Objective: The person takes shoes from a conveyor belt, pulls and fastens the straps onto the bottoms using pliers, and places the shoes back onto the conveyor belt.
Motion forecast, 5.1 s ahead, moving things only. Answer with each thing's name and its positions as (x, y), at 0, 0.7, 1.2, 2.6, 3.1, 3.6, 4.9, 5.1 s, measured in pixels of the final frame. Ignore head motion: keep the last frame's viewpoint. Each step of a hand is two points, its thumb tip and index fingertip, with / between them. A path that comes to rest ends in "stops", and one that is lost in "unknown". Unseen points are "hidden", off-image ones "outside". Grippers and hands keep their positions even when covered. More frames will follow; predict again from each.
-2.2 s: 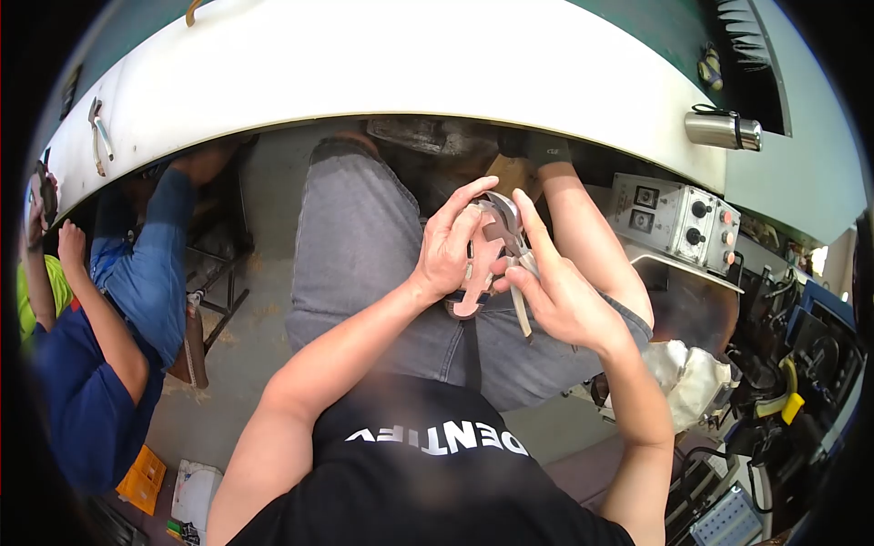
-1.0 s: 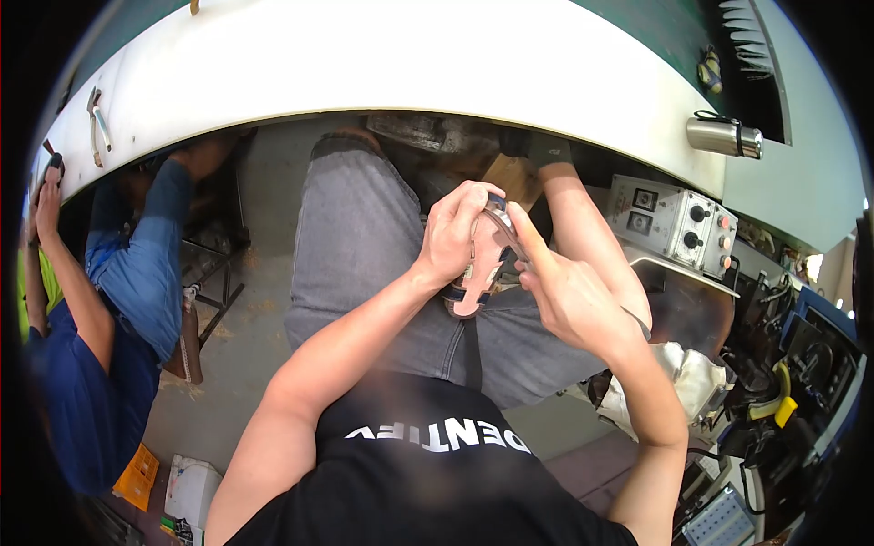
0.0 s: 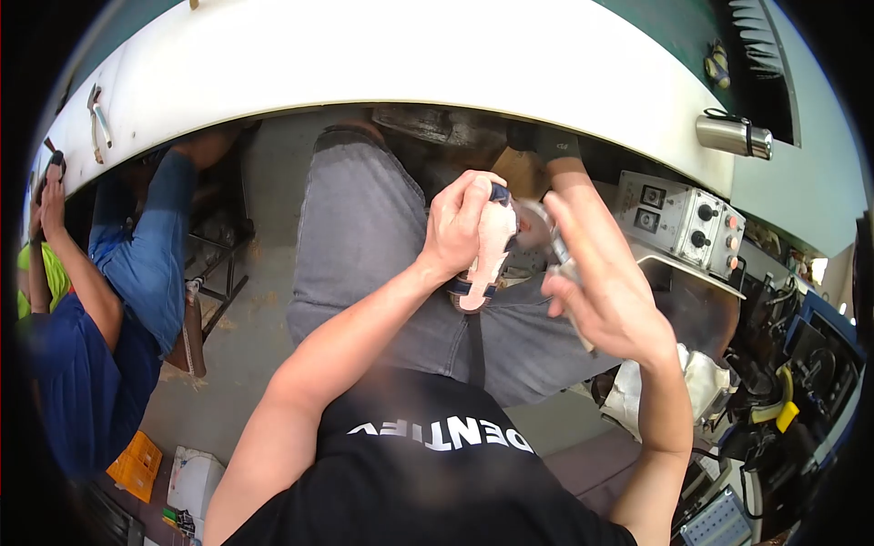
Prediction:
metal lasting pliers: (553, 243) (512, 199) (562, 208) (656, 201) (651, 198) (647, 202) (654, 205) (572, 237)
navy strap sandal on green last: (488, 248) (485, 247) (482, 246) outside outside stops
navy strap sandal on green last: hidden hidden hidden outside outside (558, 24) (509, 222) (517, 207)
left hand: (485, 179)/(504, 187) (472, 175)/(494, 183) (487, 203)/(482, 180) outside outside (551, 3)/(550, 17) (465, 173)/(528, 207) (503, 185)/(494, 153)
right hand: (564, 281)/(557, 203) (514, 240)/(519, 164) (558, 221)/(581, 160) (645, 206)/(671, 188) (639, 207)/(665, 186) (631, 200)/(657, 184) (607, 219)/(636, 199) (509, 286)/(557, 241)

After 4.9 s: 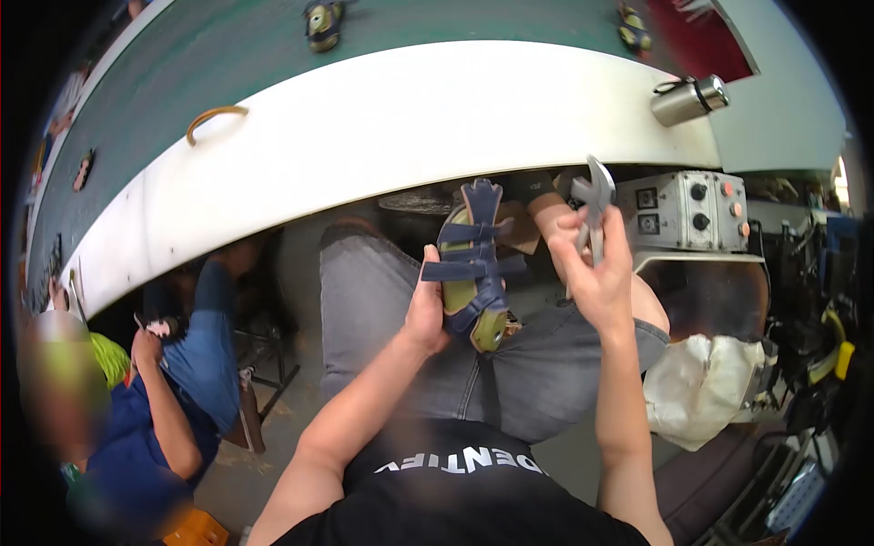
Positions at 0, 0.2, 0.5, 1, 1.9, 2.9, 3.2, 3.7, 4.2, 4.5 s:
metal lasting pliers: (595, 212) (531, 269) (504, 292) (494, 319) (506, 279) (496, 278) (494, 272) (547, 211) (485, 260) (486, 286)
navy strap sandal on green last: (474, 273) (474, 259) (463, 277) (463, 295) (463, 298) stops
left hand: (421, 244)/(488, 255) (445, 245)/(446, 219) (437, 255)/(434, 226) (447, 241)/(462, 237) (450, 250)/(463, 243) (458, 248)/(473, 241) (454, 250)/(471, 241) (454, 252)/(469, 243) (439, 255)/(461, 234) (450, 260)/(463, 239)
right hand: (554, 242)/(577, 213) (482, 327)/(522, 277) (469, 331)/(497, 294) (465, 340)/(480, 311) (502, 291)/(491, 287) (523, 310)/(526, 295) (527, 302)/(526, 286) (519, 259)/(546, 189) (492, 284)/(496, 221) (493, 305)/(490, 235)

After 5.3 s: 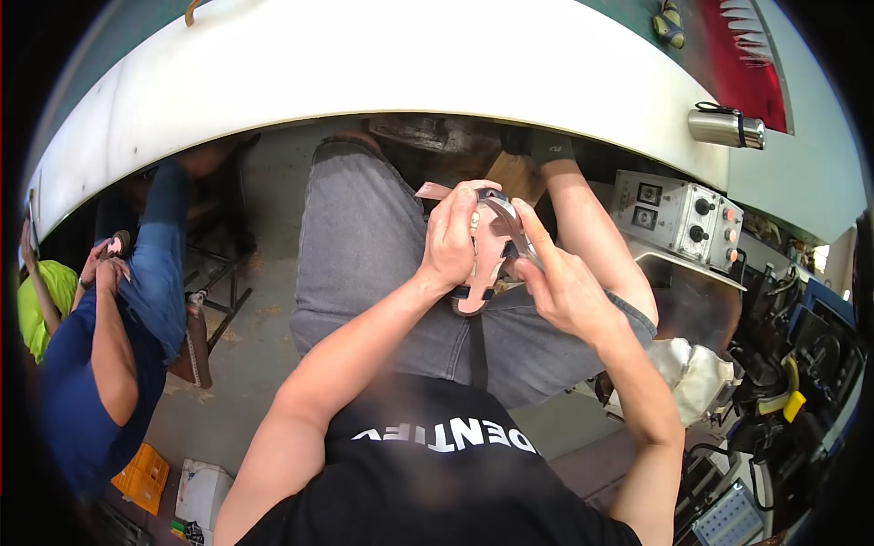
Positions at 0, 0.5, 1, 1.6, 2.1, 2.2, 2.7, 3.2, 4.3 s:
metal lasting pliers: (516, 235) (508, 225) (521, 246) (508, 224) (524, 254) (526, 254) (512, 221) (624, 185) (564, 240)
left hand: (464, 187)/(495, 190) (478, 182)/(502, 195) (474, 184)/(495, 196) (477, 186)/(495, 196) (479, 184)/(495, 195) (478, 185)/(494, 195) (488, 185)/(500, 195) (482, 183)/(500, 199) (501, 245)/(490, 191)
right hand: (525, 263)/(525, 197) (538, 270)/(518, 202) (518, 273)/(523, 204) (532, 279)/(518, 203) (522, 273)/(530, 204) (521, 276)/(528, 206) (541, 283)/(528, 199) (621, 224)/(646, 140) (559, 239)/(588, 219)

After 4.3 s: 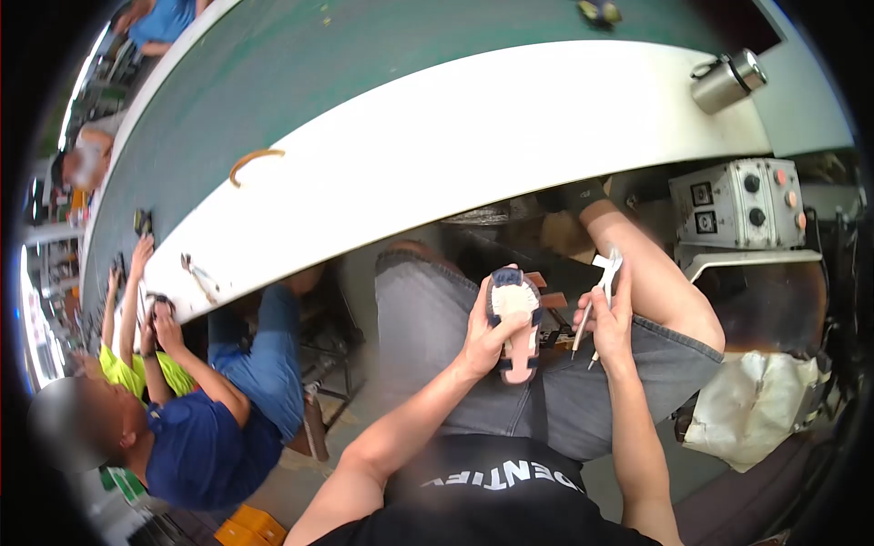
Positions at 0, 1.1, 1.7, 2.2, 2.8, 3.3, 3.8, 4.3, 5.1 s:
metal lasting pliers: (604, 287) (581, 269) (586, 270) (586, 264) (606, 266) (570, 222) (583, 216) (545, 306) (546, 345)
navy strap sandal on green last: (515, 321) (345, 55) stops
navy strap sandal on green last: (598, 11) (598, 11) (605, 6) (601, 3) (547, 208) (512, 330) (497, 331) (485, 305) (508, 326)
left hand: (525, 315)/(511, 267) (436, 47)/(422, 37) (601, 9)/outside outside/(580, 6) (505, 177)/(567, 178) (490, 307)/(540, 316) (465, 304)/(522, 307) (496, 308)/(463, 275) (487, 280)/(501, 272)
right hand: (596, 288)/(624, 256) (569, 293)/(597, 245) (572, 294)/(598, 251) (573, 290)/(600, 245) (584, 279)/(592, 263) (542, 272)/(553, 233) (549, 257)/(567, 226) (500, 353)/(536, 308) (522, 356)/(532, 322)

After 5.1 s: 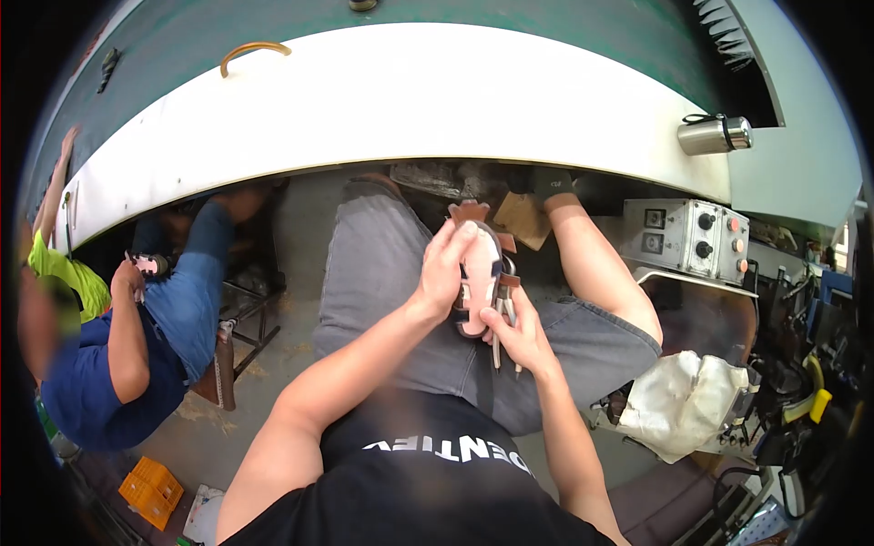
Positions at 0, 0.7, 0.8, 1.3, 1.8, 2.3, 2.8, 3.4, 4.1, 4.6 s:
metal lasting pliers: (504, 307) (501, 323) (502, 322) (506, 314) (508, 307) (561, 279) (528, 268) (523, 274) (517, 265) (522, 263)
left hand: (469, 226)/(481, 223) (485, 222)/(499, 233) (485, 221)/(500, 231) (488, 216)/(501, 225) (484, 218)/(500, 226) (485, 229)/(500, 229) stops
right hand: (480, 312)/(492, 283) (481, 321)/(492, 296) (483, 321)/(493, 296) (482, 318)/(493, 294) (483, 321)/(493, 305) (549, 293)/(548, 282) (523, 280)/(514, 277) (515, 288)/(509, 281) (533, 302)/(542, 286) (537, 300)/(537, 273)

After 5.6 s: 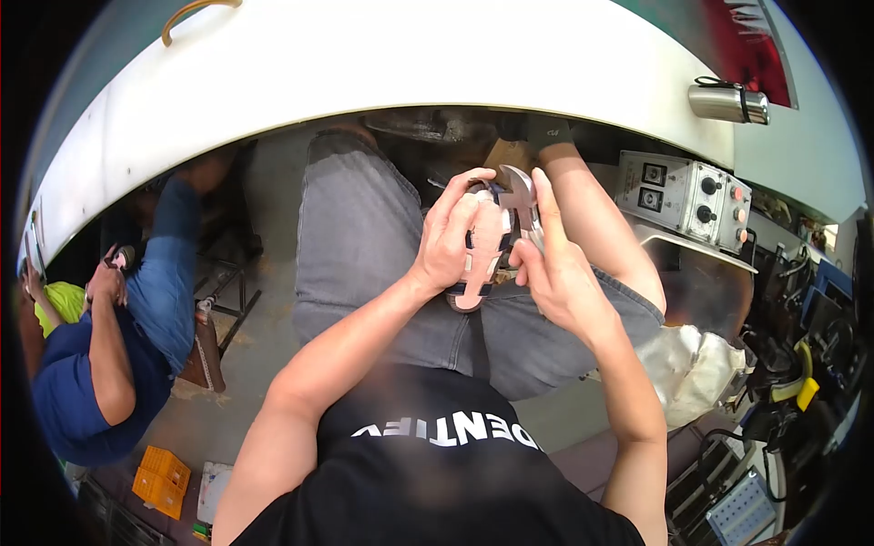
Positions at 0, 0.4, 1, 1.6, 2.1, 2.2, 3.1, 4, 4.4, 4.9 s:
metal lasting pliers: (524, 212) (520, 239) (509, 223) (508, 228) (513, 235) (506, 229) (536, 171) (509, 198) (603, 107) (571, 28)
navy strap sandal on green last: (481, 246) (480, 249) (481, 245) (479, 248) (478, 247) (479, 248) (482, 242) (483, 245) (483, 244) outside
left hand: (470, 197)/(490, 180) (475, 200)/(496, 175) (462, 178)/(494, 189) (476, 177)/(502, 194) (473, 183)/(497, 197) (474, 183)/(495, 196) (471, 179)/(492, 192) (500, 253)/(478, 181) (498, 246)/(484, 181) unknown
right hand: (528, 252)/(535, 181) (522, 264)/(521, 188) (513, 257)/(519, 186) (529, 274)/(522, 199) (525, 271)/(528, 196) (528, 278)/(520, 207) (539, 227)/(550, 147) (514, 238)/(521, 163) (609, 149)/(617, 76) (572, 49)/(582, 19)

